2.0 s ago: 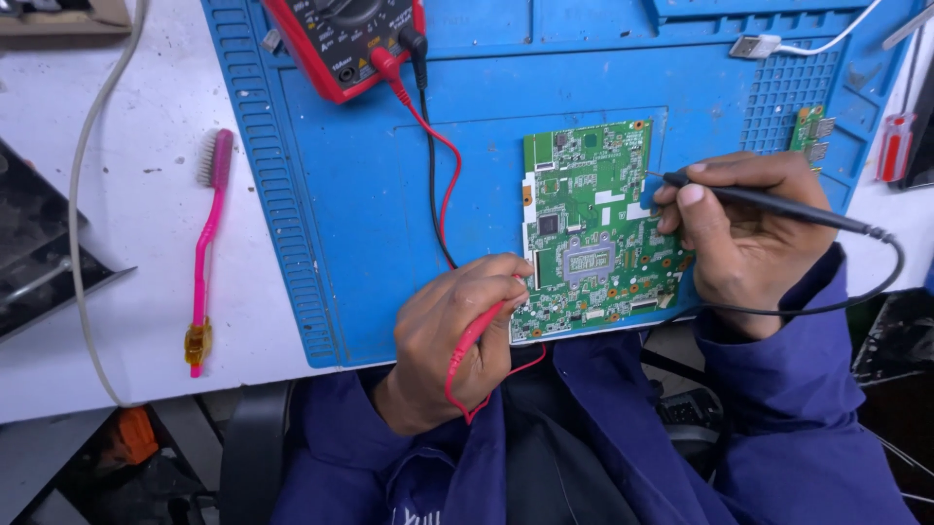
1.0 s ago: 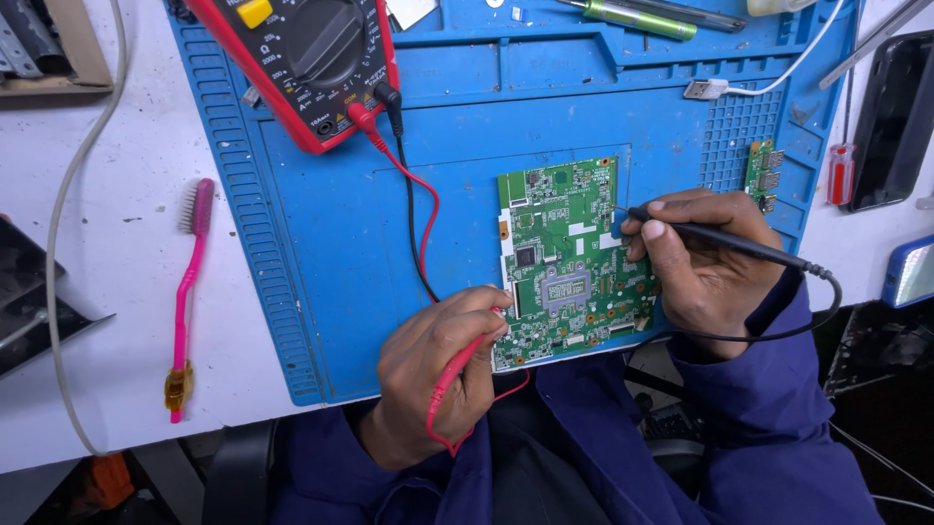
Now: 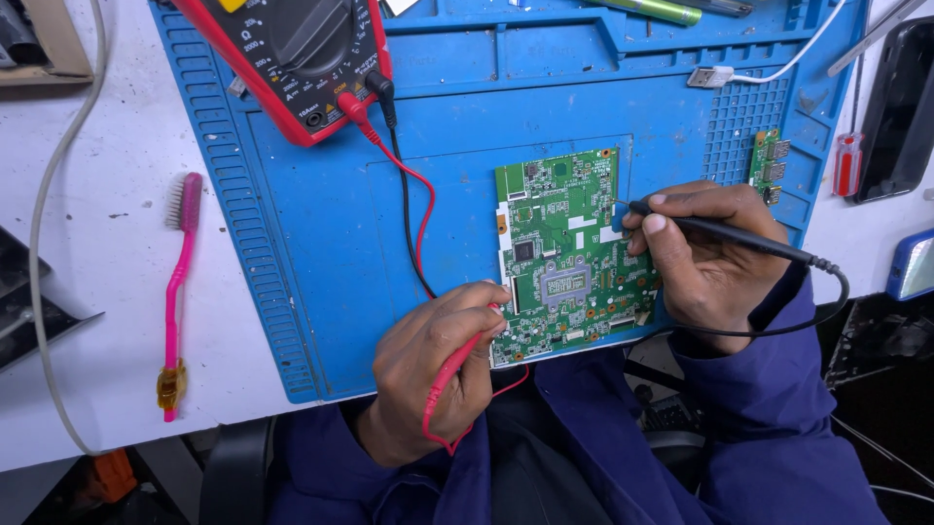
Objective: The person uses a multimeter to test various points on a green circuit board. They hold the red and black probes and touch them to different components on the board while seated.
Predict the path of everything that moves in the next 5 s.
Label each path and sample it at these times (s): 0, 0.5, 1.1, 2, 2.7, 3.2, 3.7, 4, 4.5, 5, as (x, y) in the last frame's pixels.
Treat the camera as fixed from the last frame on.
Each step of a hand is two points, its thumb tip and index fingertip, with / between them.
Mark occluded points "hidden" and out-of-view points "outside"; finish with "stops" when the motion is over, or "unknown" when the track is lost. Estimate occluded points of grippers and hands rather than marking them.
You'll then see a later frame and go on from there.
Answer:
left hand: (492, 317)/(496, 316) (491, 316)/(496, 317) (491, 313)/(496, 314) (492, 314)/(496, 314) (493, 316)/(495, 314) (493, 316)/(495, 313) (497, 313)/(497, 308) (498, 310)/(499, 301) stops
right hand: (655, 214)/(667, 208) (651, 219)/(664, 209) (655, 215)/(668, 208) (655, 214)/(666, 209) (652, 216)/(663, 210) (653, 217)/(667, 211) (651, 228)/(665, 216) (652, 234)/(665, 210) stops

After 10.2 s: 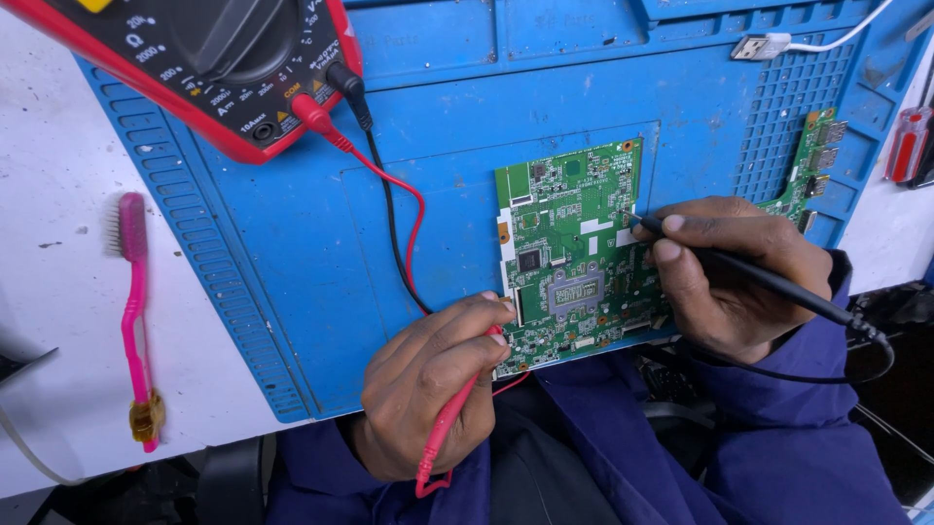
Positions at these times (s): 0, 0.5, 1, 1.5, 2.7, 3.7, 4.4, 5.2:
right hand: (670, 257)/(685, 226) (663, 254)/(679, 226) (675, 263)/(691, 230) (672, 239)/(693, 209) (662, 247)/(679, 219) (666, 242)/(682, 214) stops

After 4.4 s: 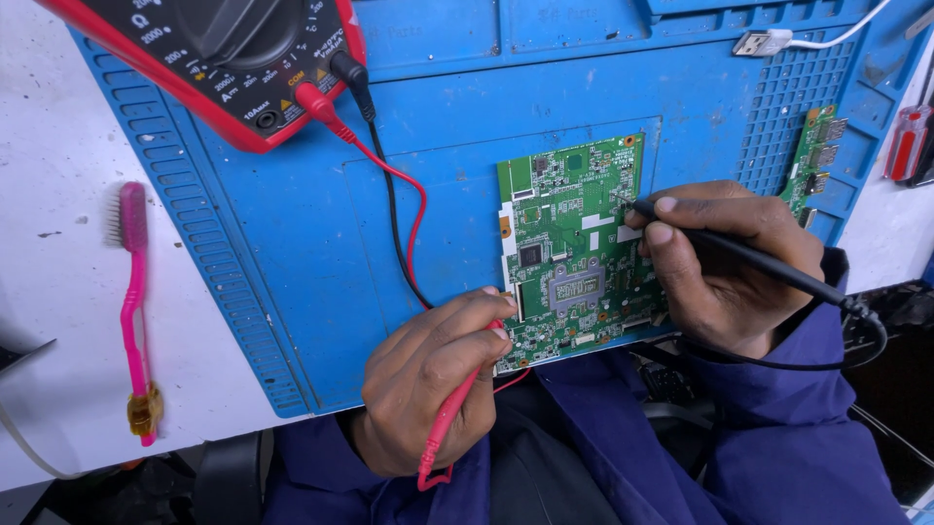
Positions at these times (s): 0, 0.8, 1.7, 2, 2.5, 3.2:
black multimeter probe: (741, 251) (745, 249) (865, 265) (910, 232) (794, 267) (686, 226)
red multimeter probe: (455, 395) (456, 395) (457, 397) (448, 412) (458, 410) (458, 411)
left hand: (497, 342)/(503, 336) (495, 341)/(503, 336) (503, 352)/(504, 346) (499, 371)/(500, 371) (514, 375)/(516, 378) (514, 369)/(513, 367)
right hand: (661, 233)/(679, 205) (665, 233)/(684, 206) (795, 228)/(824, 222) (925, 263)/(906, 227) (689, 242)/(711, 228) (600, 222)/(607, 210)

